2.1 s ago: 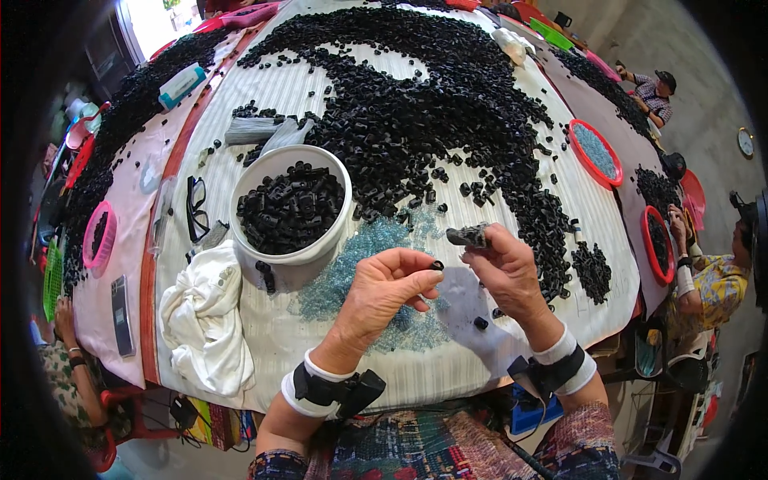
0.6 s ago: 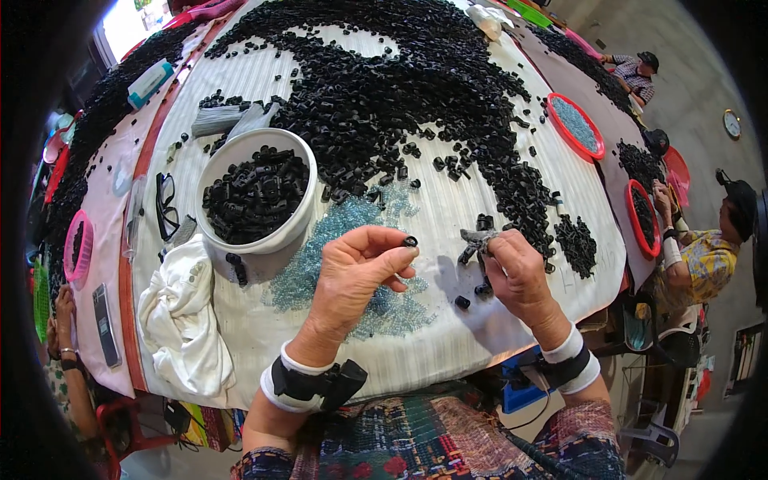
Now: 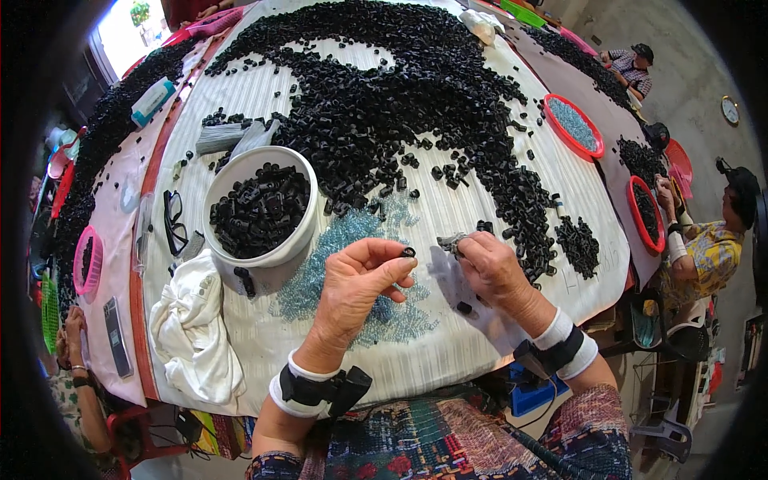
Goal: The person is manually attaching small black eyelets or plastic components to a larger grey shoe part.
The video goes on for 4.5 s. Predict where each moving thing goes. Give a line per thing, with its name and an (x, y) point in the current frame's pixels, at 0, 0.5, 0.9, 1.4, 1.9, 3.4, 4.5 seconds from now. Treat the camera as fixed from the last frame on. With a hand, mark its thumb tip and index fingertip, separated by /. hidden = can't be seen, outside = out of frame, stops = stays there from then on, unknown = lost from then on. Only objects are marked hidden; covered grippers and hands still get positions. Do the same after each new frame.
grey bundle of thin strips: (454, 244) (465, 229) (441, 244) (450, 232) (434, 232) (417, 243) (491, 235)
small black plastic cap: (408, 252) (405, 251) (407, 251) (410, 256) (414, 253) (410, 258) (279, 195)
left hand: (406, 261)/(404, 250) (403, 260)/(400, 250) (405, 260)/(403, 250) (407, 262)/(406, 253) (411, 265)/(409, 253) (403, 263)/(408, 261) (263, 201)/(276, 194)
right hand: (467, 260)/(459, 251) (470, 249)/(468, 239) (454, 258)/(449, 249) (450, 249)/(452, 241) (432, 251)/(438, 242) (403, 279)/(420, 261) (490, 256)/(497, 247)

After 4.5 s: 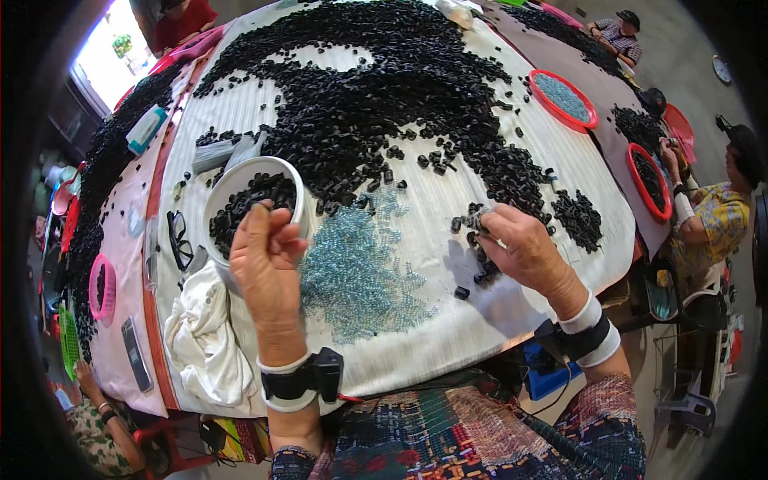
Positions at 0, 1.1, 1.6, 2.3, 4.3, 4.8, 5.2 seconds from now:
grey bundle of thin strips: (482, 220) (456, 229) (400, 256) (438, 206) (412, 209) (421, 193) (409, 198)
left hand: (252, 213)/(263, 204) (244, 159)/(258, 153) (287, 170)/(294, 162) (363, 202)/(368, 201) (409, 229)/(406, 221) (400, 225)/(404, 212) (399, 220)/(402, 207)
right hand: (483, 241)/(489, 231) (469, 242)/(470, 235) (427, 273)/(407, 262) (447, 233)/(444, 212) (432, 227)/(418, 212) (430, 217)/(418, 196) (419, 215)/(411, 199)

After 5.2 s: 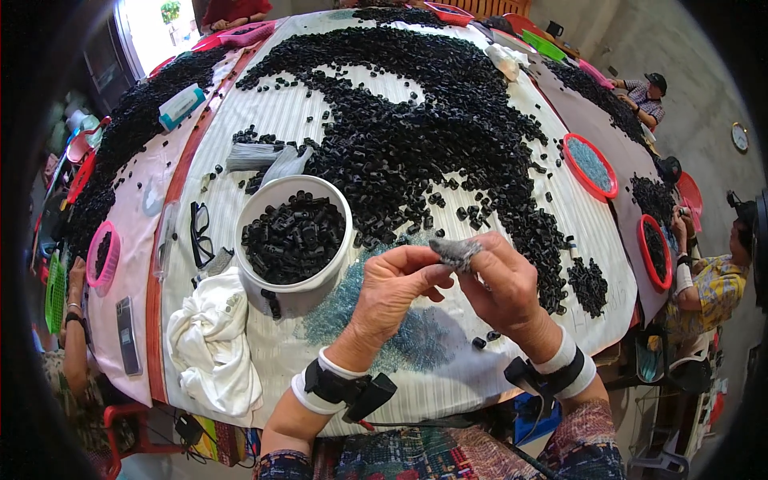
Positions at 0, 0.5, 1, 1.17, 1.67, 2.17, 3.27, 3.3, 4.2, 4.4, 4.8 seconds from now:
grey bundle of thin strips: (456, 252) (452, 196) (428, 209) (450, 234) (476, 254) (437, 258) (466, 242) (466, 241) (462, 256) stops
small black plastic cap: (448, 264) (426, 245) (414, 238) (415, 239) (414, 235) (418, 236) (451, 261) (452, 262) (456, 270) (449, 273) (449, 271)
left hand: (441, 269)/(444, 256) (417, 256)/(420, 241) (408, 248)/(409, 236) (408, 248)/(409, 234) (405, 245)/(407, 232) (411, 246)/(410, 232) (446, 271)/(446, 260) (446, 271)/(446, 260) (449, 278)/(454, 273) (442, 273)/(445, 274) (442, 275)/(448, 272)
right hand: (461, 268)/(460, 254) (455, 231)/(448, 199) (438, 229)/(430, 206) (458, 250)/(451, 231) (482, 271)/(483, 264) (453, 277)/(446, 264) (464, 259)/(471, 255) (464, 258)/(470, 255) (469, 274)/(471, 269) (459, 289)/(462, 269) (445, 292)/(460, 263)

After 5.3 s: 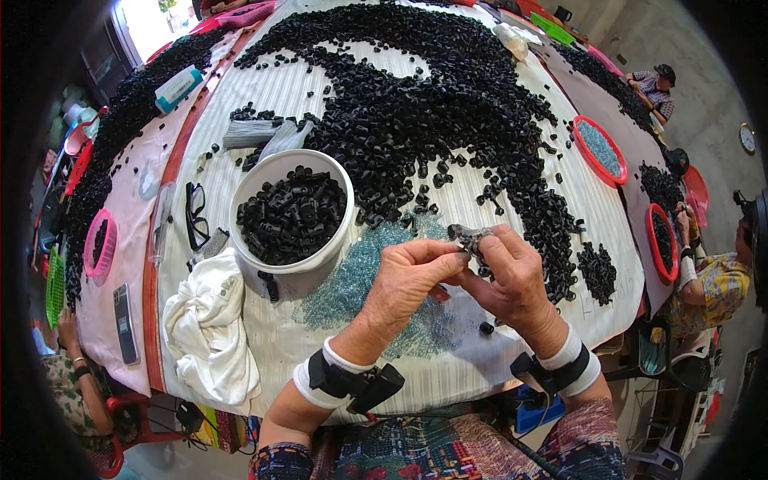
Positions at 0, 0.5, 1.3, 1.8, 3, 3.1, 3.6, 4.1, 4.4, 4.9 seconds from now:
grey bundle of thin strips: (470, 238) (472, 242) (468, 228) (447, 242) (453, 228) (464, 222) (471, 220) (466, 221) (466, 221) (465, 237)
small black plastic cap: hidden hidden hidden hidden (431, 223) (436, 230) (446, 237) (441, 238) (438, 236) (440, 241)
left hand: (460, 256)/(462, 255) (458, 255)/(461, 259) (261, 169)/(282, 167) (387, 196)/(385, 197) (423, 226)/(426, 217) (430, 235)/(432, 225) (447, 249)/(441, 235) (446, 247)/(440, 236) (443, 241)/(438, 234) (446, 244)/(440, 241)
right hand: (464, 269)/(478, 250) (461, 268)/(479, 255) (465, 255)/(469, 240) (456, 281)/(450, 259) (461, 259)/(459, 240) (470, 255)/(469, 235) (480, 256)/(476, 236) (465, 257)/(470, 235) (459, 252)/(466, 235) (465, 260)/(470, 250)

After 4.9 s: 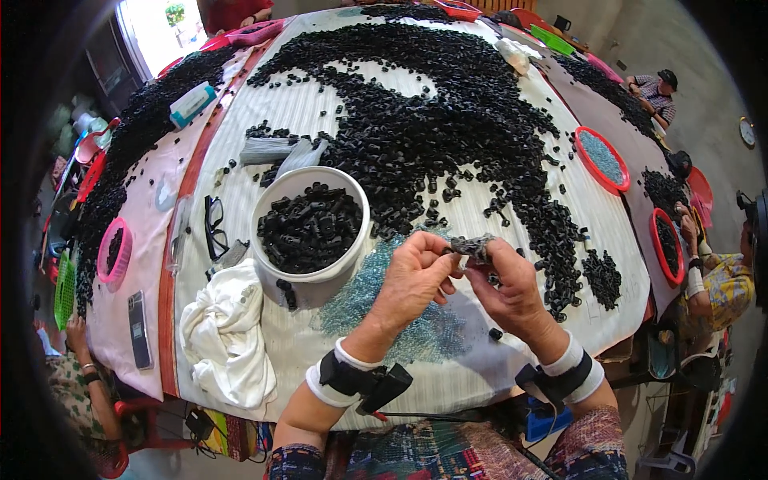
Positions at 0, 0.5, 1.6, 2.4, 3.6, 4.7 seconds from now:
grey bundle of thin strips: (472, 247) (472, 250) (479, 241) (468, 257) (486, 259) (510, 244)
small black plastic cap: (449, 252) (451, 256) (463, 260) (455, 267) (454, 250) (449, 248)
left hand: (454, 254)/(448, 251) (458, 259)/(453, 255) (460, 267)/(461, 256) (462, 273)/(461, 262) (454, 258)/(451, 248) (448, 256)/(445, 247)
right hand: (473, 269)/(477, 259) (471, 275)/(473, 261) (482, 262)/(487, 250) (479, 266)/(477, 259) (500, 275)/(494, 262) (511, 256)/(512, 248)

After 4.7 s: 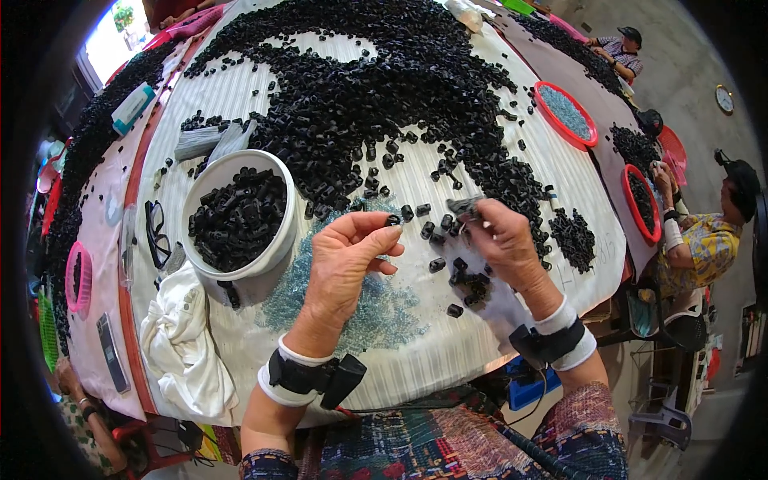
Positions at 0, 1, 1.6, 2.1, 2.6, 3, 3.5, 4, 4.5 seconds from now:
grey bundle of thin strips: (466, 209) (517, 228) (475, 260) (454, 220) (444, 227) (440, 226) (425, 222) (422, 210) (421, 226)
small black plastic cap: (392, 221) (394, 225) (405, 231) (429, 245) (428, 244) (428, 244) (421, 237) stops
left hand: (392, 230)/(388, 219) (393, 233)/(389, 222) (402, 239)/(400, 228) (427, 256)/(425, 241) (426, 257)/(424, 242) (425, 255)/(425, 243) (416, 244)/(419, 238) (406, 241)/(412, 238) (412, 246)/(416, 245)
right hand: (469, 222)/(469, 213) (520, 248)/(519, 243) (488, 270)/(486, 265) (454, 239)/(461, 232) (448, 245)/(452, 236) (446, 244)/(447, 233) (435, 242)/(440, 237) (414, 260)/(425, 225) (418, 259)/(429, 247)

